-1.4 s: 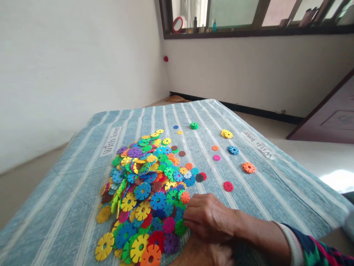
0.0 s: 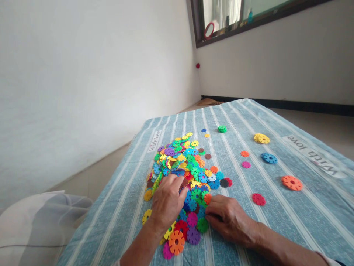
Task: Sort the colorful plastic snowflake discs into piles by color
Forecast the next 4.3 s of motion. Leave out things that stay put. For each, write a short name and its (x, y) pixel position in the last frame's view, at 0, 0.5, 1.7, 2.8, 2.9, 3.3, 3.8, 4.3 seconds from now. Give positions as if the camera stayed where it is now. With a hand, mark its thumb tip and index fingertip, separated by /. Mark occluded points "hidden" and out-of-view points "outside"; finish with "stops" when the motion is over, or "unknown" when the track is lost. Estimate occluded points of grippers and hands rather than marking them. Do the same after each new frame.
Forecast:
small brown snowflake disc: (201, 150) (201, 150) (203, 148) (201, 148) (201, 147) (204, 147) (207, 146) (210, 145)
left hand: (184, 186)/(184, 184) (184, 185)/(185, 182) (202, 157)/(203, 158) (200, 148)/(198, 150) (199, 149)/(199, 150) (199, 151)/(202, 152) (204, 148)/(204, 149) (208, 148)/(208, 150)
right hand: (208, 214)/(213, 224) (208, 214)/(211, 223) (207, 216)/(212, 219) (206, 217)/(208, 219) (205, 218)/(208, 219) (204, 218)/(208, 219) (203, 219)/(208, 218) (203, 218)/(206, 217)

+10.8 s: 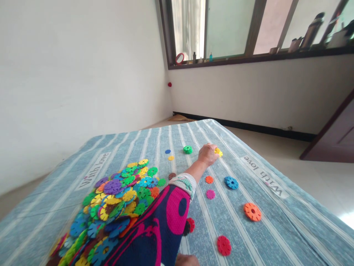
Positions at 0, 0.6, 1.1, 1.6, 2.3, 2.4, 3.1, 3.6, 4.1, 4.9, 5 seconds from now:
yellow snowflake disc: (218, 151) (219, 154) (218, 158) stops
heap of colorful snowflake discs: (113, 213) (113, 213) (113, 213) (127, 253) outside outside outside outside outside outside outside
left hand: (217, 155)/(216, 152) (216, 160)/(217, 156) (167, 186)/(165, 183) (136, 211)/(146, 202) outside/(162, 234) outside/(155, 238) outside outside outside outside/(147, 265) outside/(144, 264)

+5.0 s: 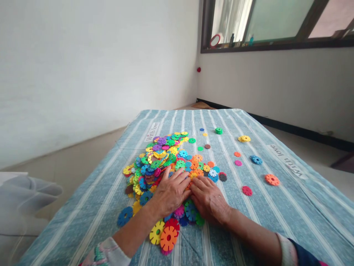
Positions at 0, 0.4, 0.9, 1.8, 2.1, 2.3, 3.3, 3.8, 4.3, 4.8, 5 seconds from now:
large orange snowflake disc: hidden hidden hidden hidden hidden hidden (204, 173) (202, 174) (196, 175) (197, 178) (203, 177)
heap of colorful snowflake discs: (163, 180) (165, 177) (166, 173) (165, 174) stops
left hand: (192, 190)/(192, 182) (195, 189)/(199, 181) (203, 192)/(206, 185) (211, 204)/(209, 189) (210, 203)/(208, 190) (210, 204)/(208, 194) (208, 201)/(204, 190) (206, 200)/(201, 191) (206, 201)/(199, 197) stops
right hand: (192, 194)/(191, 194) (203, 191)/(196, 193) (207, 184)/(202, 187) (207, 177)/(206, 182) (202, 176)/(197, 175) (201, 177)/(195, 173) (204, 178)/(201, 173) (203, 179)/(200, 176) (198, 182)/(195, 175) (194, 183)/(193, 179) (201, 183)/(200, 179)

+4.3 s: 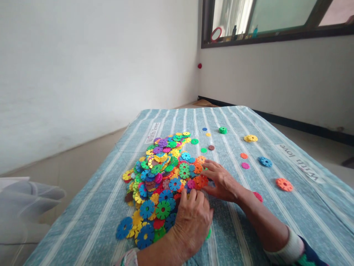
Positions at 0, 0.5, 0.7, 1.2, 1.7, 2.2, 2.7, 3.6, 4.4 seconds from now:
large orange snowflake disc: (201, 181) (202, 184) (208, 184) (214, 189) (214, 190) (214, 189) (287, 180) (282, 185) (282, 185)
left hand: (212, 208)/(205, 204) (212, 208)/(204, 206) (212, 208)/(205, 205) (213, 205)/(209, 192) (211, 202)/(209, 194) (209, 199)/(208, 191) (209, 200)/(207, 194) (208, 200)/(207, 193) (211, 202)/(207, 195)
right hand: (203, 187)/(199, 179) (199, 189)/(198, 183) (206, 188)/(205, 183) (214, 193)/(213, 191) (214, 193)/(216, 193) (213, 192)/(217, 191) (282, 183)/(289, 187) (200, 173)/(204, 171) (205, 161)/(207, 158)

